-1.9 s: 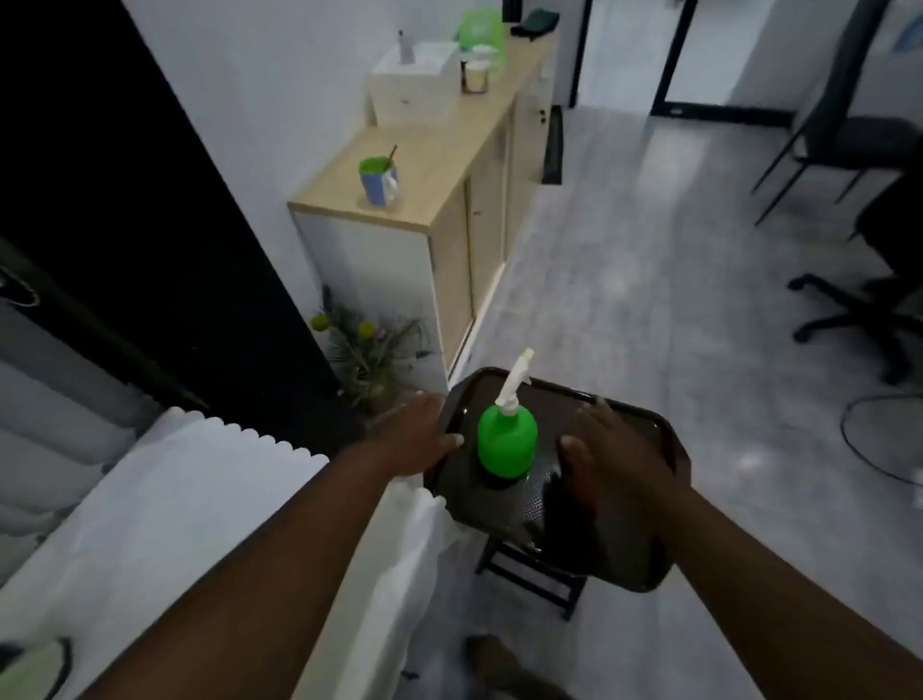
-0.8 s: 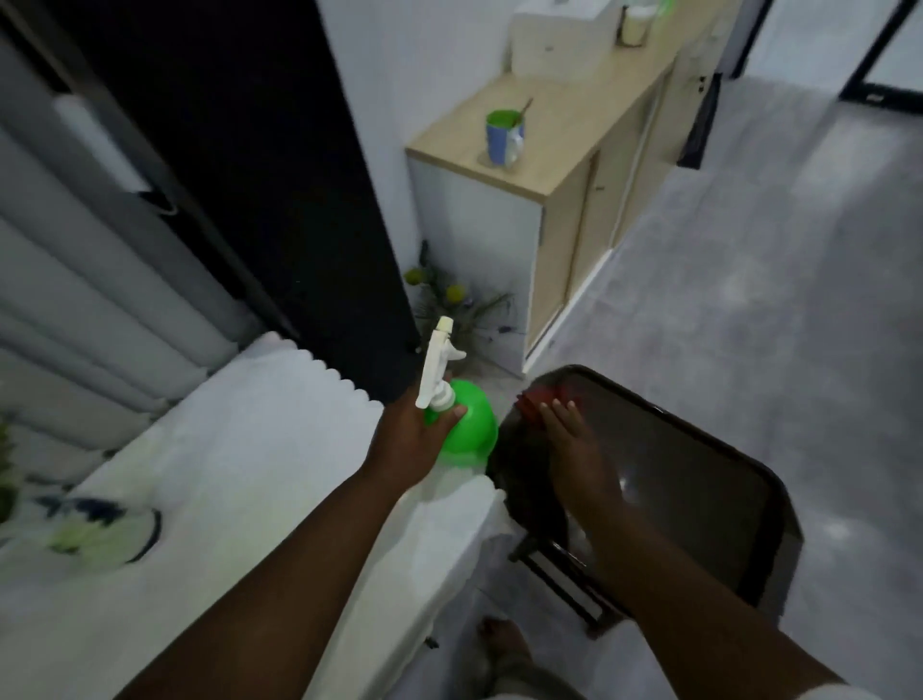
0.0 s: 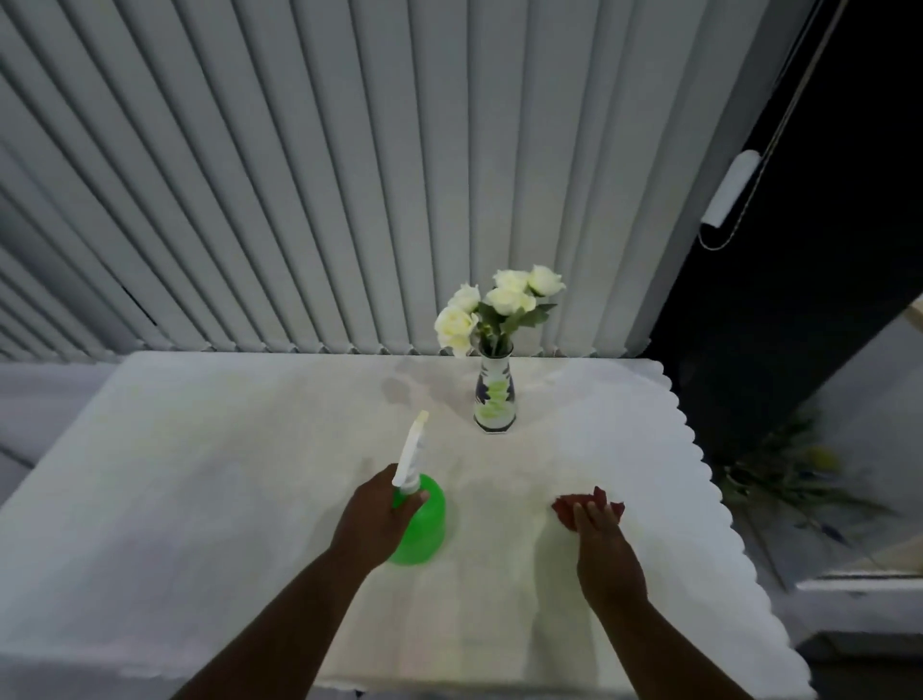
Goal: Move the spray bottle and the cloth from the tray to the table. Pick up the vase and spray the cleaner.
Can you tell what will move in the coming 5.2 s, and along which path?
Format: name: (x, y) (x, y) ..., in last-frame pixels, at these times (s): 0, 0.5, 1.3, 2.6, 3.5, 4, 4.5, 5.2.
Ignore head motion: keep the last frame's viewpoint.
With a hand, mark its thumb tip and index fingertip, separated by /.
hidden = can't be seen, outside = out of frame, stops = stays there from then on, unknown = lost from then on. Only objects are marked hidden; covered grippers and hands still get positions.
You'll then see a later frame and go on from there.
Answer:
green spray bottle: (415, 511) (402, 514) (498, 492) (543, 568) (527, 579) (589, 570) (608, 567) (619, 508)
blue and white vase with white roses: (495, 390) (495, 390) (495, 390) (456, 392) (463, 399) (455, 383) (476, 391) (495, 395)
left hand: (430, 491)/(416, 474) (415, 506)/(400, 482) (468, 417)/(452, 397) (472, 334)/(443, 297) (471, 327)/(453, 312) (453, 338)/(457, 304) (491, 354)/(482, 322) (512, 372)/(497, 340)
right hand: (581, 518)/(573, 509) (455, 506)/(479, 469) (508, 456)/(506, 431) (524, 504)/(515, 478) (519, 511)/(498, 497) (559, 471)/(544, 470) (591, 523)/(577, 489) (620, 501)/(607, 451)

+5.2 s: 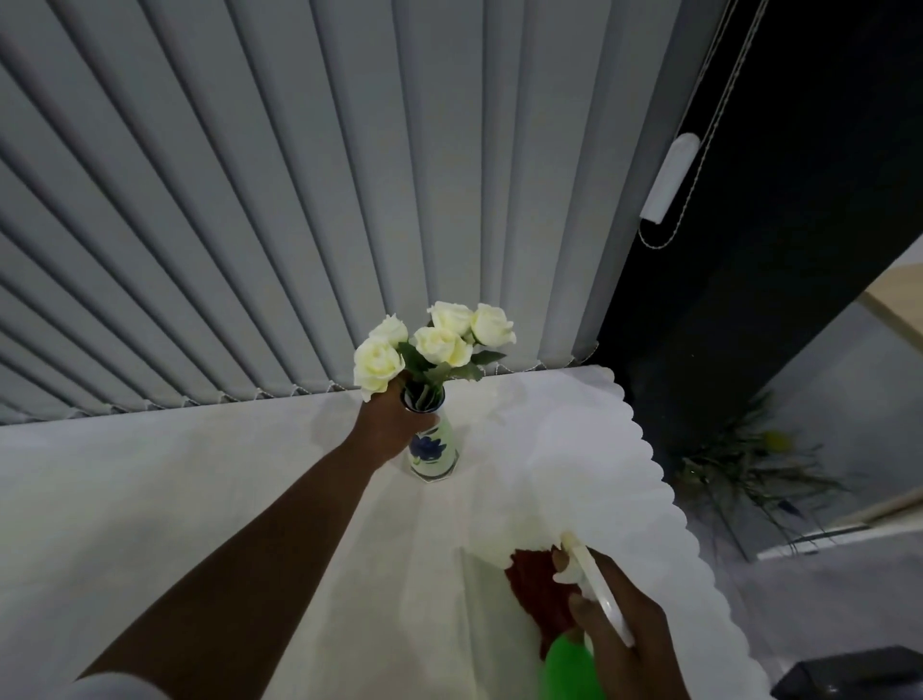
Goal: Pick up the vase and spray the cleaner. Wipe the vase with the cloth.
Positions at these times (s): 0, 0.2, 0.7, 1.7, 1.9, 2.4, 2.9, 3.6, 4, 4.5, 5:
green spray bottle: (571, 657) (558, 652) (443, 671) outside outside (191, 647) stops
dark red cloth: (541, 592) (541, 592) hidden hidden hidden hidden (542, 575) (475, 435) (406, 542) (439, 523) (462, 540)
blue and white vase with white roses: (430, 439) (431, 438) (429, 435) (429, 435) (429, 435) (429, 435) (429, 435) (430, 468) (361, 485) (381, 540) (401, 537)
left hand: (442, 421)/(421, 380) (444, 425)/(422, 381) (401, 539)/(401, 474) (226, 667)/(193, 613) (231, 669)/(203, 589) outside/(322, 680) (440, 462)/(399, 430) (431, 419)/(414, 396) (352, 420)/(339, 406) (360, 475)/(360, 441) (387, 448)/(376, 426)
right hand: (575, 609)/(554, 547) (570, 606)/(548, 544) (465, 569)/(459, 519) (124, 640)/(171, 568) (131, 644)/(181, 545) (424, 589)/(458, 535) (539, 606)/(534, 576) (492, 474)/(498, 422) (412, 605)/(398, 548) (417, 590)/(420, 520) (382, 663)/(461, 545)

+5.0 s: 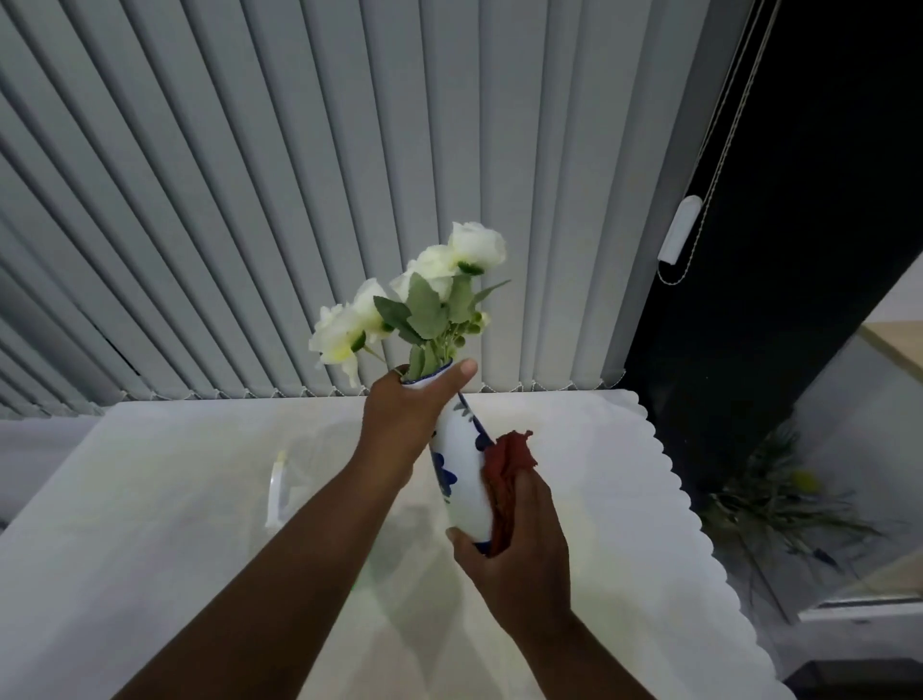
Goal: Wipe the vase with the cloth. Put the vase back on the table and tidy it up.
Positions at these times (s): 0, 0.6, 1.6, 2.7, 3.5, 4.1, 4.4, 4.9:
dark red cloth: (505, 476) (497, 466) (510, 469) (497, 456) (517, 497) (554, 572) (556, 585) (556, 585)
blue and white vase with white roses: (461, 462) (451, 449) (462, 449) (472, 432) (460, 418) (469, 422) stops
left hand: (470, 364)/(456, 367) (455, 364)/(455, 356) (468, 344)/(463, 359) (490, 365)/(467, 371) (462, 332)/(448, 339) (482, 387)/(466, 367) (486, 400)/(474, 375) (488, 405)/(479, 381)
right hand: (446, 537)/(507, 458) (426, 548)/(482, 431) (436, 530)/(504, 434) (442, 505)/(504, 420) (502, 503)/(503, 456) (531, 613)/(556, 576) (510, 484)/(522, 453) (478, 436)/(479, 407)

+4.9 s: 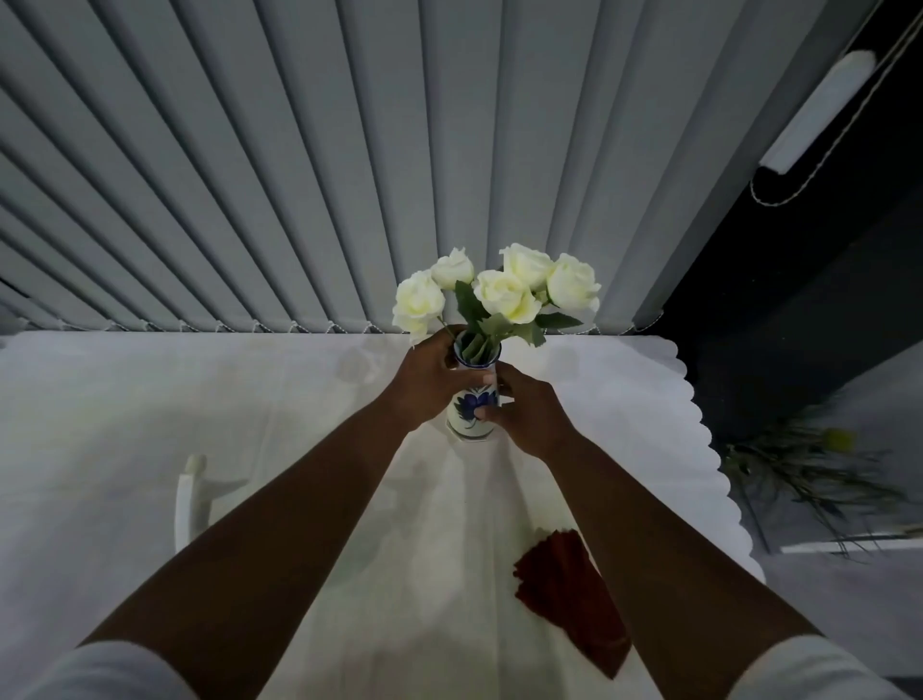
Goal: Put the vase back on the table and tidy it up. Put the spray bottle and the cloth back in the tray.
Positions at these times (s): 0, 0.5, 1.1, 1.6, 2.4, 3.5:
green spray bottle: (190, 517) (190, 517) (190, 517) (190, 517) (604, 605) outside
dark red cloth: (568, 595) (568, 595) (568, 595) (558, 581) (770, 624) outside
left hand: (494, 379)/(481, 340) (490, 389)/(484, 351) (438, 491)/(409, 456) (248, 583)/(198, 557) (600, 583)/(586, 541) outside
right hand: (476, 412)/(479, 371) (478, 416)/(482, 376) (517, 484)/(539, 434) (584, 664)/(578, 606) (810, 668)/(790, 644) outside

